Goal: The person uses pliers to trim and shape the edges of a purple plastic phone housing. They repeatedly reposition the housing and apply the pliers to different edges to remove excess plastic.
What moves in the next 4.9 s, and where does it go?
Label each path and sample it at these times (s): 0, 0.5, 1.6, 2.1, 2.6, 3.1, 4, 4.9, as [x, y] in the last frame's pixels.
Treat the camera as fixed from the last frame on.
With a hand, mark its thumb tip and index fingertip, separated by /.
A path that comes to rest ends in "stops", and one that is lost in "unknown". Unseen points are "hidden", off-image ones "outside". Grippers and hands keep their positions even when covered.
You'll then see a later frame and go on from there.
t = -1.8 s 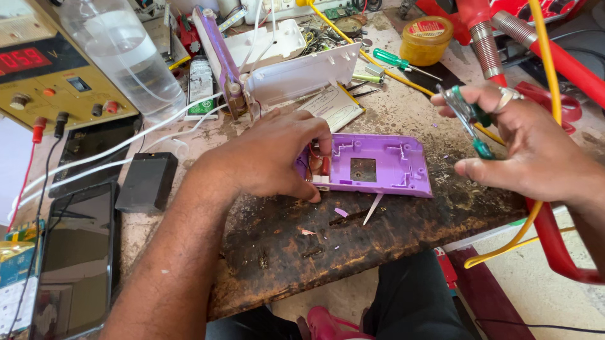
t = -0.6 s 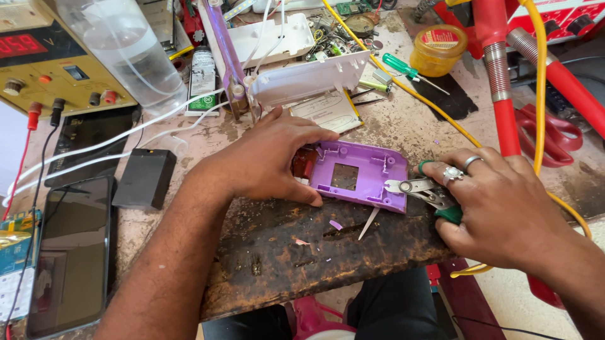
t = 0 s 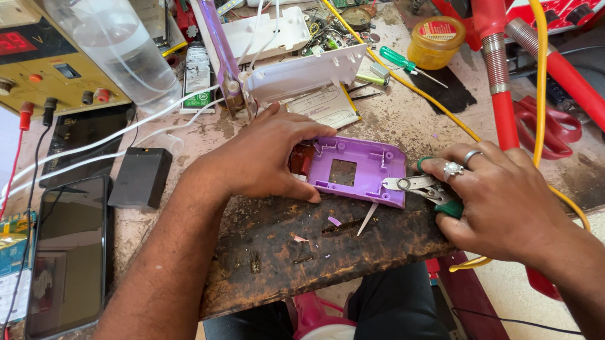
purple plastic housing: [351, 169] [350, 170] [349, 175] [349, 177] stops
green-handled pliers: [424, 189] [423, 189] [414, 174] [401, 169] [401, 173] [398, 178] [399, 179] [393, 173]
left hand: [313, 201]/[335, 126] [314, 202]/[335, 128] [311, 203]/[341, 128] [309, 202]/[345, 130] stops
right hand: [446, 217]/[430, 165] [444, 212]/[430, 167] [443, 194]/[397, 146] [439, 176]/[377, 145] [439, 176]/[385, 144] [440, 184]/[393, 151] [427, 185]/[383, 155] [435, 186]/[375, 150]

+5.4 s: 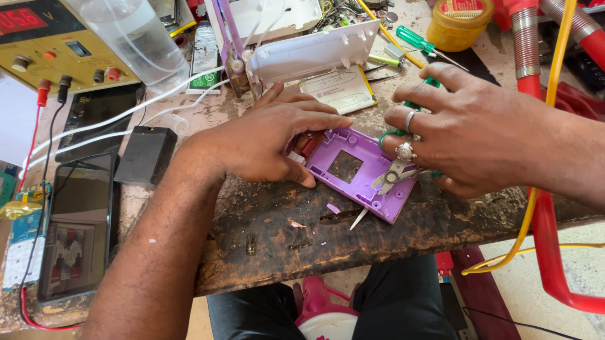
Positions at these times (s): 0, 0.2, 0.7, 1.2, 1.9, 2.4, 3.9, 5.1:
purple plastic housing: [354, 169] [354, 168] [353, 169] [353, 171] [353, 170] [353, 171] [353, 168] [358, 145]
green-handled pliers: [401, 167] [400, 168] [400, 170] [401, 172] [400, 170] [399, 172] [408, 168] [419, 143]
left hand: [309, 188]/[358, 118] [308, 188]/[356, 118] [307, 188]/[354, 120] [306, 188]/[353, 121] [307, 188]/[355, 120] [304, 188]/[352, 123] [309, 188]/[352, 116] [328, 192]/[340, 103]
right hand: [446, 179]/[383, 141] [443, 179]/[382, 142] [439, 179]/[383, 145] [437, 176]/[383, 148] [434, 176]/[388, 144] [438, 181]/[392, 148] [443, 172]/[407, 139] [453, 163]/[419, 114]

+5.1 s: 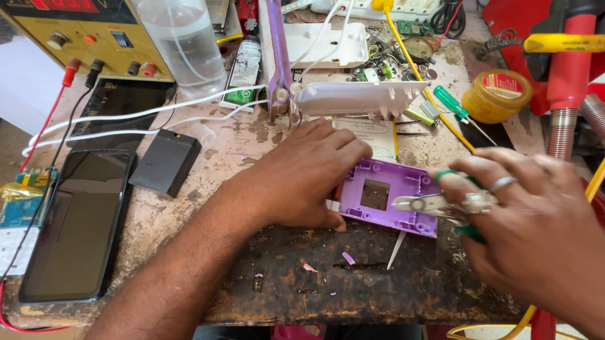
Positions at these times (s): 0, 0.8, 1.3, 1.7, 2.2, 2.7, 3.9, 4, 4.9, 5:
purple plastic housing: [380, 194] [377, 212] [369, 206] [368, 201] [385, 207] [384, 204] [387, 198] [387, 196] [388, 189] [388, 189]
green-handled pliers: [439, 205] [400, 175] [401, 174] [396, 173] [427, 202] [417, 218] [407, 219] [406, 216] [413, 213] [414, 213]
left hand: [340, 233]/[370, 149] [344, 229]/[366, 168] [351, 230]/[380, 171] [353, 226]/[381, 168] [342, 228]/[391, 157] [336, 232]/[384, 161] [338, 229]/[378, 159] [339, 227]/[381, 158] [341, 225]/[374, 156] [341, 224]/[374, 156]
right hand: [467, 232]/[445, 178] [430, 203]/[362, 187] [418, 207]/[403, 182] [424, 207]/[407, 184] [456, 223]/[421, 173] [438, 246]/[416, 184] [430, 251]/[451, 229] [436, 241]/[451, 220] [434, 246]/[443, 205] [430, 246]/[435, 196]

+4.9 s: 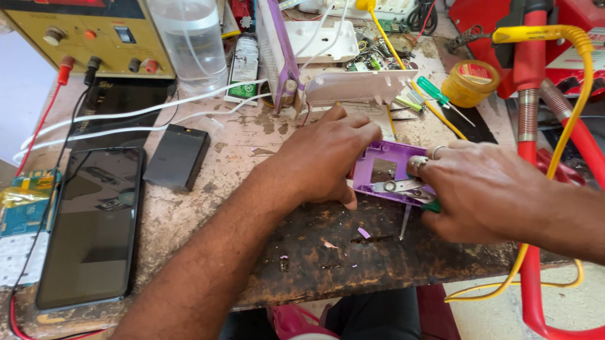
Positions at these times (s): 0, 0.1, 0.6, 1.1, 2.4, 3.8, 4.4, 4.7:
purple plastic housing: [389, 170] [389, 170] [388, 172] [389, 177] [387, 186] [389, 189] stops
green-handled pliers: [410, 191] [410, 191] [402, 193] [412, 180] [410, 152] [396, 146] [401, 129] [402, 135]
right hand: [432, 217]/[435, 181] [429, 219]/[427, 174] [420, 224]/[437, 192] [437, 190]/[414, 153] [405, 176]/[396, 154] [425, 156]/[416, 150] [410, 153]/[399, 149] [404, 144]/[396, 148]

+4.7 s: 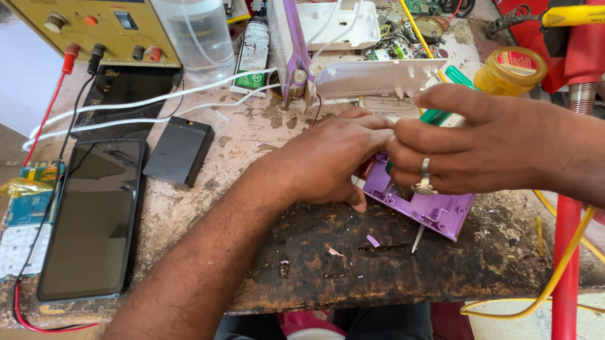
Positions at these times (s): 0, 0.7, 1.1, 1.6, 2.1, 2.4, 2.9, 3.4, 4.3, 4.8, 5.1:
purple plastic housing: [408, 193] [412, 196] [412, 198] [412, 196] [408, 186] [403, 177] [403, 182] [409, 188] [402, 197] [382, 203] [380, 206]
green-handled pliers: [423, 134] [410, 137] [411, 136] [420, 133] [435, 169] [430, 185] [514, 248] [507, 238] [481, 228] [458, 221] [416, 236]
left hand: [358, 210]/[390, 146] [359, 210]/[389, 155] [359, 210]/[390, 149] [361, 210]/[398, 148] [358, 212]/[408, 135] [357, 217]/[405, 132] [373, 221]/[390, 205] [362, 221]/[366, 196] [357, 207]/[375, 200] [335, 221]/[335, 171] [361, 249]/[341, 186]
right hand: [426, 144]/[416, 149] [434, 152]/[438, 147] [429, 155]/[428, 149] [427, 162]/[427, 153] [474, 180]/[446, 134] [456, 212]/[450, 153] [462, 254]/[517, 219] [468, 256]/[492, 207] [434, 256]/[474, 195] [438, 256]/[472, 199] [417, 273]/[439, 214]

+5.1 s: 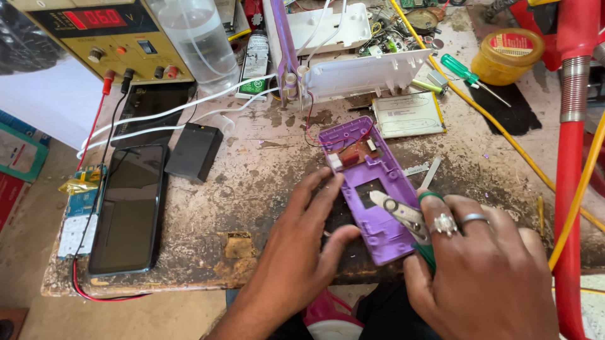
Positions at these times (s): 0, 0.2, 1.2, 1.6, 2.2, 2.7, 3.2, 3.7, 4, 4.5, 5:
purple plastic housing: [371, 191] [377, 187] [378, 182] [378, 182] [377, 178] [379, 179] [379, 188] [383, 186] [383, 186] [385, 196] [385, 206]
green-handled pliers: [412, 220] [408, 211] [398, 214] [395, 211] [390, 213] [396, 211] [416, 213] [402, 199] [412, 153] [369, 126] [359, 154]
left hand: [357, 232]/[336, 175] [368, 252]/[346, 169] [362, 234]/[353, 172] [366, 224]/[353, 173] [362, 216]/[351, 171] [352, 215]/[353, 161] [357, 216]/[355, 161] [335, 136]/[339, 123] [332, 156]/[317, 111] [350, 197]/[349, 161] [346, 191]/[348, 170]
right hand: [414, 255]/[434, 198] [408, 250]/[437, 204] [403, 252]/[423, 188] [400, 249]/[418, 189] [388, 252]/[421, 223] [397, 253]/[427, 198] [421, 258]/[455, 195] [405, 248]/[426, 162] [435, 189]/[395, 133] [402, 165]/[370, 124] [389, 165]/[373, 123]

